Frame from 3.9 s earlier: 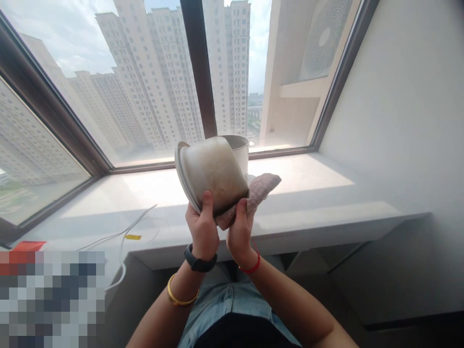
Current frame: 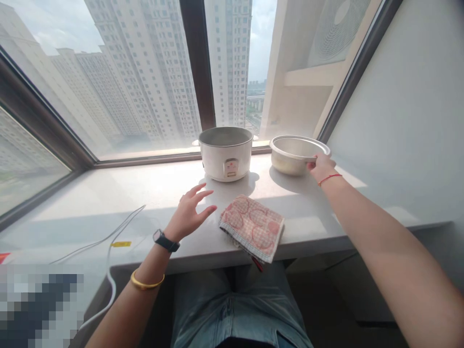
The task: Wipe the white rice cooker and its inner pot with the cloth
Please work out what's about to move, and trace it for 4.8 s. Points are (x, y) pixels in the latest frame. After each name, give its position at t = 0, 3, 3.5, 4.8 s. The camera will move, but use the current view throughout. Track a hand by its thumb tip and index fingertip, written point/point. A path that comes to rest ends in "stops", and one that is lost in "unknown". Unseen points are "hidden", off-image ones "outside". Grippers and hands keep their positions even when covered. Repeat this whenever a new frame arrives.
white rice cooker: (226, 155) (215, 174) (215, 177) (210, 166)
pink patterned cloth: (252, 227) (252, 148) (217, 135) (194, 188)
left hand: (215, 206)/(213, 192) (194, 182)/(185, 162) (190, 177)/(185, 161) (161, 153)/(172, 154)
right hand: (314, 156)/(317, 155) (236, 171)/(231, 175) (219, 150)/(207, 147) (180, 177)/(178, 182)

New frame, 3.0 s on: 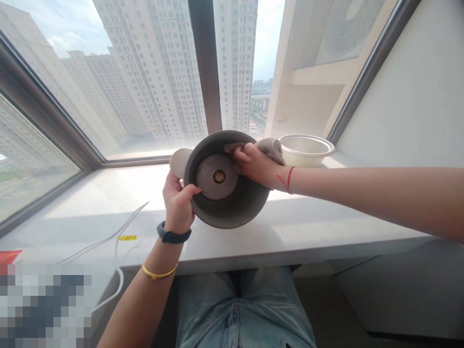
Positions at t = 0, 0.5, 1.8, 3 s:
white rice cooker: (225, 180) (227, 182) (219, 171) (232, 176)
pink patterned cloth: (261, 151) (226, 137) (202, 192) (220, 180)
left hand: (201, 186)/(193, 165) (197, 180)/(192, 164) (168, 155)/(178, 156) (180, 159)/(191, 161)
right hand: (244, 174)/(237, 178) (227, 152)/(214, 149) (186, 179)/(185, 185) (228, 192)/(205, 182)

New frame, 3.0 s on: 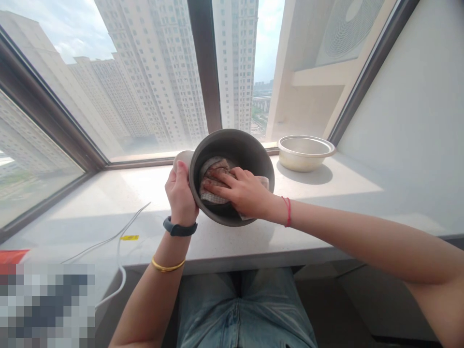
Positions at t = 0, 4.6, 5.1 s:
metal inner pot: (304, 153) (304, 153) (288, 130)
pink patterned cloth: (220, 182) (313, 202) (339, 194)
right hand: (227, 193)/(205, 184) (299, 200)/(301, 191) unknown

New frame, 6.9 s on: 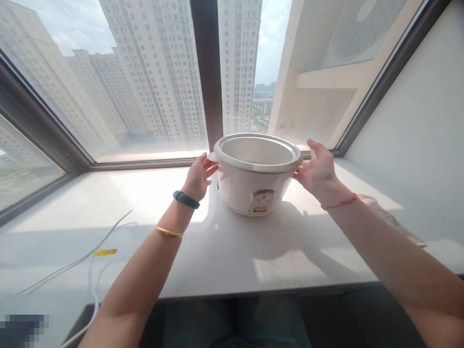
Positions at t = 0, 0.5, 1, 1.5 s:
metal inner pot: (257, 153) (319, 134) (313, 133) (314, 135)
white rice cooker: (254, 178) (312, 151) (307, 148) (309, 154)
pink patterned cloth: (386, 218) (386, 218) (386, 218) (362, 213)
left hand: (208, 152)/(215, 161) (272, 134)/(278, 140) (274, 135)/(281, 138) (243, 191)/(245, 188)
right hand: (306, 141)/(298, 145) (359, 123)/(344, 129) unknown

